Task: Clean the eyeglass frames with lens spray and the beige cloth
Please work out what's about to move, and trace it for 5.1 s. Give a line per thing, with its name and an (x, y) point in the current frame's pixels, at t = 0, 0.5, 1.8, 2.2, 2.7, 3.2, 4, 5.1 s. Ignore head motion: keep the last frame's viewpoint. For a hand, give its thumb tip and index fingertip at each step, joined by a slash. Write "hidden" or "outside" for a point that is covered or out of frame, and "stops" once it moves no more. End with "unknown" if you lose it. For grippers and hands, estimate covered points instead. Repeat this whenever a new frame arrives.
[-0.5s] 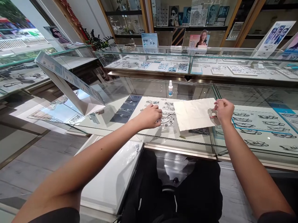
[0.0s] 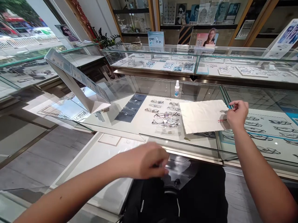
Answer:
bunch of two thin-rimmed eyeglasses: (154, 108) (154, 108) (155, 109) (147, 117) (129, 151) (142, 127) (169, 107) (165, 107)
left hand: (168, 173)/(162, 172) (148, 150)/(141, 152) (153, 110)/(152, 111) (144, 118)/(143, 119) (120, 155)/(118, 155) (134, 130)/(131, 130) (166, 107)/(165, 107) (139, 136)/(134, 137)
right hand: (231, 112)/(230, 105) (229, 112)/(226, 108) (227, 112)/(225, 109) (227, 113)/(224, 108) (228, 114)/(225, 110) (227, 111)/(227, 109) (227, 110)/(226, 109) (223, 110)/(222, 110)

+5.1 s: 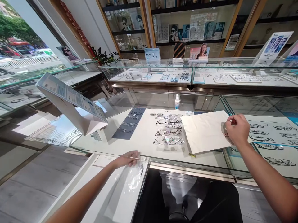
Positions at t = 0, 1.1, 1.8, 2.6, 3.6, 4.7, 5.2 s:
thin metal eyeglasses: (157, 115) (158, 114) (140, 138) hidden (164, 113) (161, 112) (161, 112)
left hand: (140, 158)/(135, 159) (158, 118)/(158, 118) (140, 142)/(139, 140) unknown

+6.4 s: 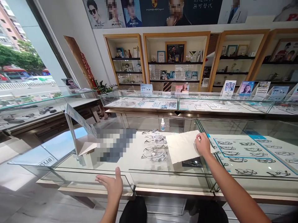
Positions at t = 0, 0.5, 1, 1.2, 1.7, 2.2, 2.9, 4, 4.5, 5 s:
white display drawer with glass front: (95, 181) (91, 176) stops
dark thin-rimmed eyeglasses: (154, 157) (154, 157) (154, 157) (154, 157) (157, 154) (163, 136) (169, 128) (168, 126) (167, 126) (162, 126)
left hand: (118, 166)/(97, 178) (122, 163)/(102, 172) (111, 167)/(92, 170) (131, 149)/(132, 147) (152, 154)/(153, 156) (163, 133)/(160, 135) (168, 125)/(166, 128) (167, 125)/(167, 127) (167, 124)/(166, 126) (162, 120)/(161, 123)
right hand: (198, 138)/(197, 139) (198, 139)/(197, 139) (198, 139)/(198, 139) (199, 139)/(199, 140) (195, 140)/(197, 141) (182, 131)/(183, 134) (169, 128)/(169, 130) (173, 125)/(174, 127) (175, 124)/(177, 128) (175, 124)/(179, 131)

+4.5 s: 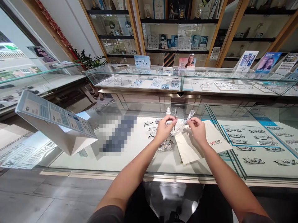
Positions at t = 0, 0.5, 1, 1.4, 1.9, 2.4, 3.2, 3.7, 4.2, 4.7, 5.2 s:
small white lens spray bottle: (168, 112) (168, 112) (168, 112) (168, 112) (167, 109) (162, 118) (169, 123) (174, 128) (125, 120) (122, 126) (125, 127)
dark thin-rimmed eyeglasses: (175, 120) (169, 119) (178, 120) (187, 119) (191, 118) (184, 122) (179, 127) (185, 120) (194, 115) (207, 110) (212, 109)
left hand: (177, 120)/(175, 122) (171, 115)/(169, 118) (181, 124)/(178, 125) (171, 114)/(167, 110) (171, 113)/(170, 111) (158, 107)/(163, 123) (175, 117)/(169, 128) (183, 127)/(171, 132) (129, 124)/(129, 121) (129, 128)/(124, 126) (129, 129)/(115, 126)
right hand: (188, 120)/(190, 124) (188, 119)/(192, 128) (179, 128)/(177, 121) (187, 120)/(184, 117) (191, 117)/(188, 115) (184, 122)/(180, 123) (180, 128)/(176, 132) (187, 121)/(184, 124) (195, 116)/(192, 118) (210, 111)/(206, 112) (215, 110)/(211, 110)

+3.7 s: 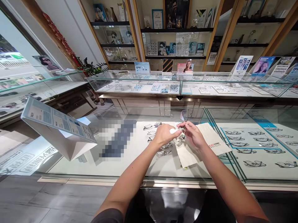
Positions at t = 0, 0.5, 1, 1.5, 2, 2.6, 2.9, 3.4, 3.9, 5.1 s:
beige cleaning cloth: (202, 145) (202, 145) (202, 145) (202, 145) (195, 148) (197, 148) (194, 137) (184, 120) (165, 118) (174, 113)
small white lens spray bottle: (173, 131) (124, 124) (121, 130) (124, 132) stops
dark thin-rimmed eyeglasses: (183, 123) (192, 118) (205, 113) (210, 112) (206, 114) (205, 114) (207, 113) (204, 114) (189, 110) (190, 99)
left hand: (182, 130)/(170, 136) (129, 128)/(128, 125) (128, 132)/(124, 130) (128, 133)/(115, 131) (201, 140)/(197, 138) (195, 135)/(192, 134) (189, 124)/(187, 126) (182, 106)/(175, 109) (174, 106)/(170, 109) (170, 99)/(168, 105)
right hand: (185, 124)/(182, 127) (193, 119)/(190, 121) (206, 114)/(203, 115) (212, 112)/(208, 113) (207, 114)/(204, 115) (206, 114)/(203, 115) (210, 113)/(206, 114) (207, 113)/(204, 114) (191, 108)/(190, 111) (191, 99)/(188, 101)

